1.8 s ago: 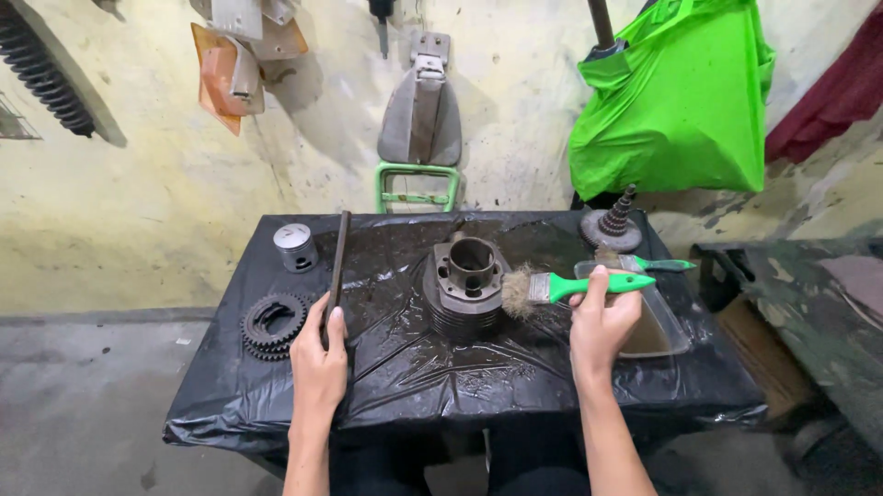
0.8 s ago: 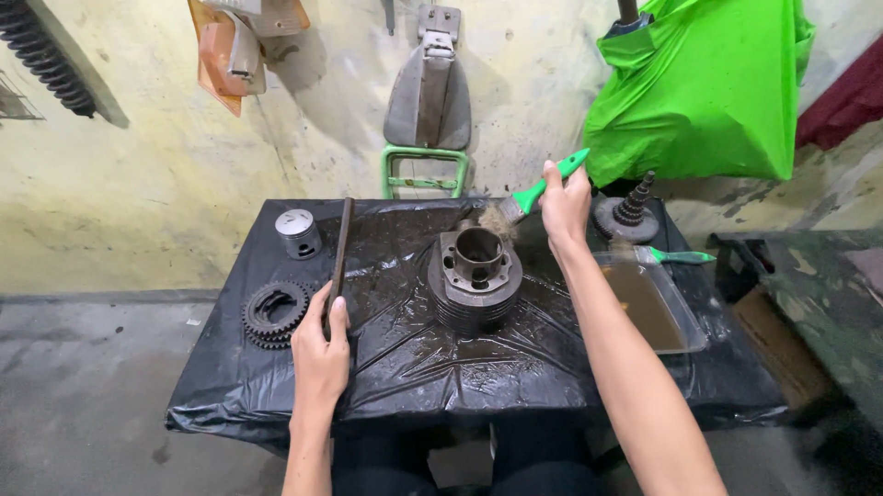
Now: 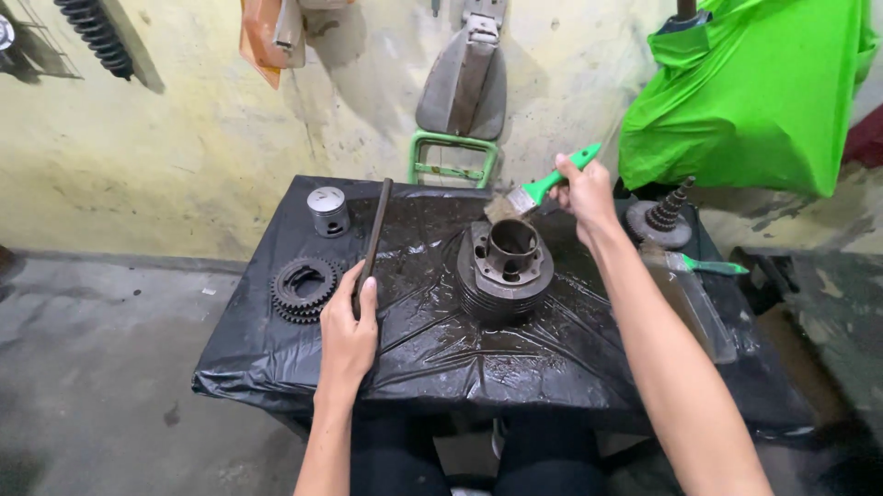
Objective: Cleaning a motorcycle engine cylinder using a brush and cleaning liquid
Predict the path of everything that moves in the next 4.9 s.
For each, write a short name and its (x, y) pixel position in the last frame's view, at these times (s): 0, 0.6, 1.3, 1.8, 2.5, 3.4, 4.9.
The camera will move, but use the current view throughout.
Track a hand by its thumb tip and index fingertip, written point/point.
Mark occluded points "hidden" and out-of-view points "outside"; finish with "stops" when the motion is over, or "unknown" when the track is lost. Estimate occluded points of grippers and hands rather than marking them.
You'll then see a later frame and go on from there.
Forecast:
green-handled paintbrush: (541, 187) (527, 193) (469, 271) (456, 252) (573, 336) (515, 325) (528, 329)
right hand: (560, 157)/(556, 168) (542, 166)/(536, 174) (454, 264)/(461, 264) (442, 245)/(453, 242) (607, 332)/(602, 334) (522, 331)/(534, 334) (543, 336)/(554, 340)

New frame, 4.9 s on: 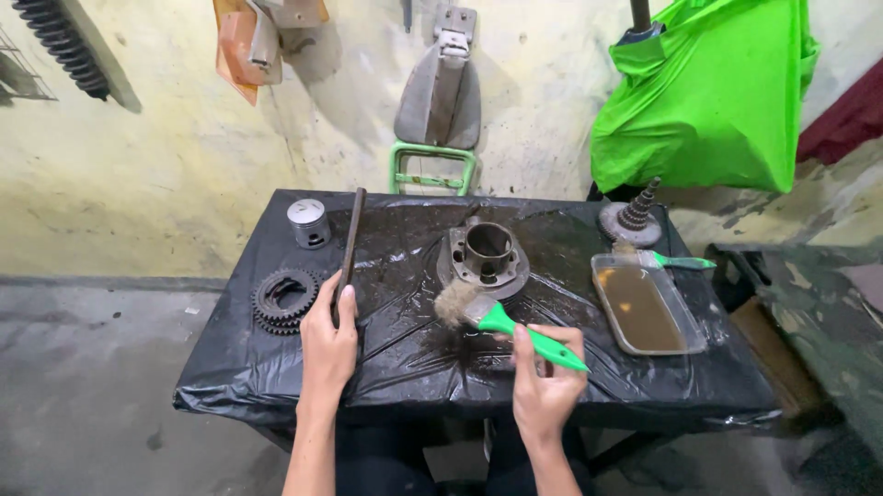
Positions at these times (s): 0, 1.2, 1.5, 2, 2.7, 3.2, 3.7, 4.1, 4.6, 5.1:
green-handled paintbrush: (506, 325) (514, 328) (520, 323) (490, 328) (471, 321) (535, 335) (518, 334) (472, 319) (564, 329) (491, 300)
right hand: (521, 330)/(531, 334) (528, 334)/(541, 340) (534, 327)/(542, 335) (498, 332)/(510, 338) (474, 330)/(489, 331) (547, 339)/(554, 352) (529, 335)/(537, 349) (477, 325)/(490, 328) (575, 326)/(582, 350) (518, 293)/(507, 298)

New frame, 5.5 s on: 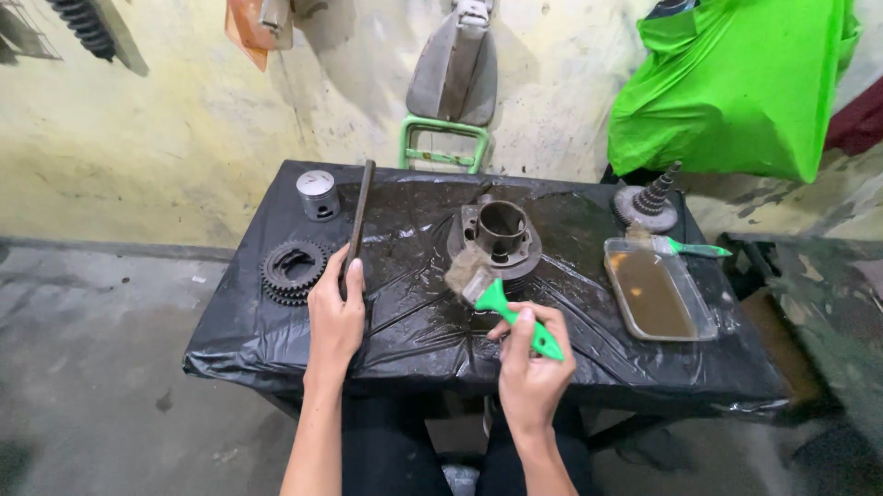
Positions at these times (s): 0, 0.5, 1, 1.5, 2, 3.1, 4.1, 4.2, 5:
green-handled paintbrush: (501, 304) (512, 296) (490, 285) (578, 271) (595, 219) (562, 175) (594, 192) (568, 178) (470, 173)
right hand: (525, 311)/(511, 312) (542, 296)/(518, 301) (516, 288)/(496, 294) (625, 257)/(595, 266) (635, 198)/(604, 210) (582, 142)/(565, 163) (623, 162)/(600, 183) (591, 141)/(578, 170) (460, 140)/(473, 157)

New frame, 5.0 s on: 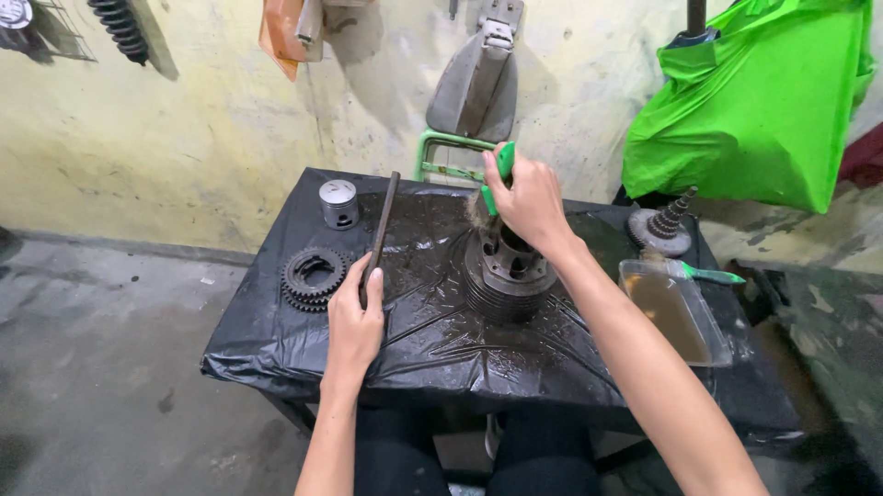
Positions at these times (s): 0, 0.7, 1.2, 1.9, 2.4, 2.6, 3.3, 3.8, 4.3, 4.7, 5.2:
green-handled paintbrush: (491, 190) (460, 182) (438, 250) (455, 286) (469, 327) (454, 275) (508, 285) (514, 295) (544, 315) (557, 316) (519, 298)
right hand: (484, 158)/(494, 175) (443, 185)/(459, 188) (424, 269)/(427, 266) (442, 306)/(438, 301) (454, 342)/(453, 340) (434, 294)/(435, 288) (505, 309)/(500, 307) (515, 317)/(504, 312) (542, 335)/(532, 332) (558, 336)/(549, 337) (537, 295)/(519, 306)

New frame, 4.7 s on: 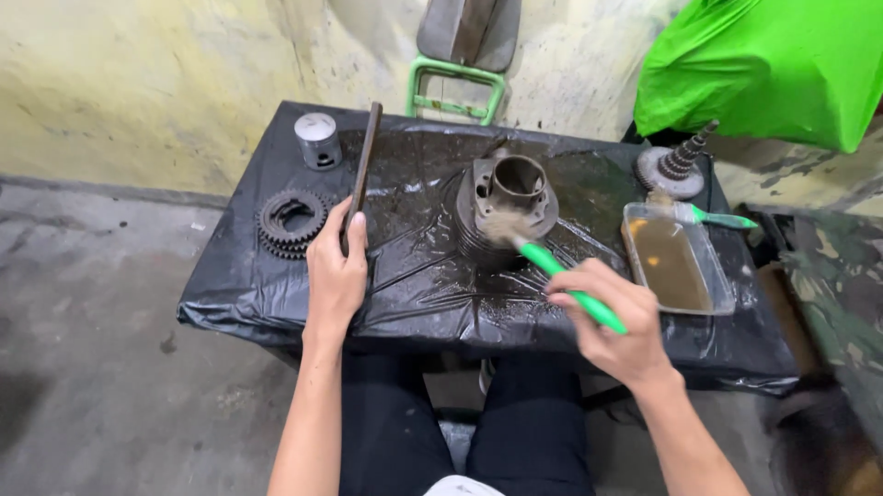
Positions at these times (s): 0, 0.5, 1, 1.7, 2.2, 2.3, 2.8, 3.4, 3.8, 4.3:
green-handled paintbrush: (552, 269) (511, 248) (500, 249) (597, 265) (630, 186) (638, 202) (621, 174) (587, 146) (624, 225) (547, 136)
right hand: (551, 290)/(541, 291) (530, 246)/(510, 257) (527, 252)/(503, 252) (657, 263)/(616, 265) (678, 166)/(638, 181) (688, 186)/(644, 203) (665, 151)/(628, 171) (623, 122)/(593, 142) (671, 219)/(632, 227) (579, 105)/(552, 128)

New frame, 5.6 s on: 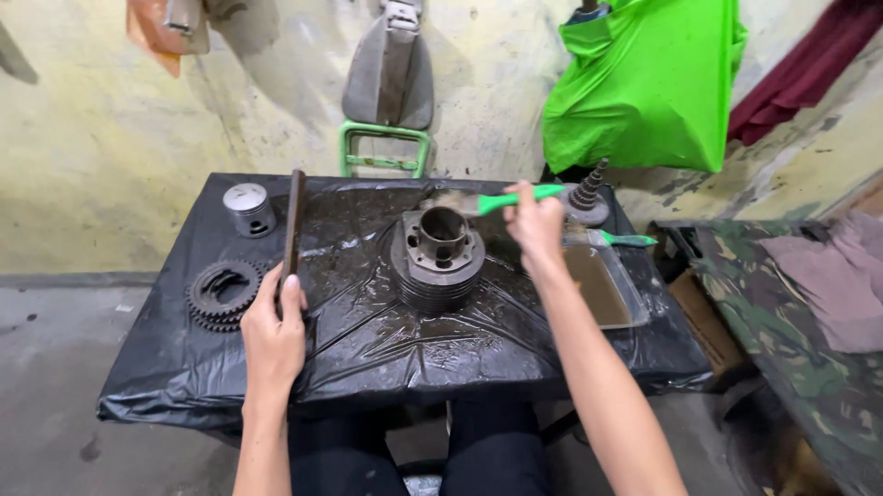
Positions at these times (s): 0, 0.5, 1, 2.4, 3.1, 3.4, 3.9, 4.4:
green-handled paintbrush: (497, 201) (503, 204) (535, 213) (499, 278) (462, 287) (465, 289) (395, 302) (387, 286)
right hand: (523, 183)/(502, 191) (527, 186)/(509, 194) (567, 202)/(544, 208) (522, 281)/(509, 282) (479, 300)/(471, 300) (480, 304)/(471, 301) (384, 321)/(385, 317) (369, 307)/(373, 301)

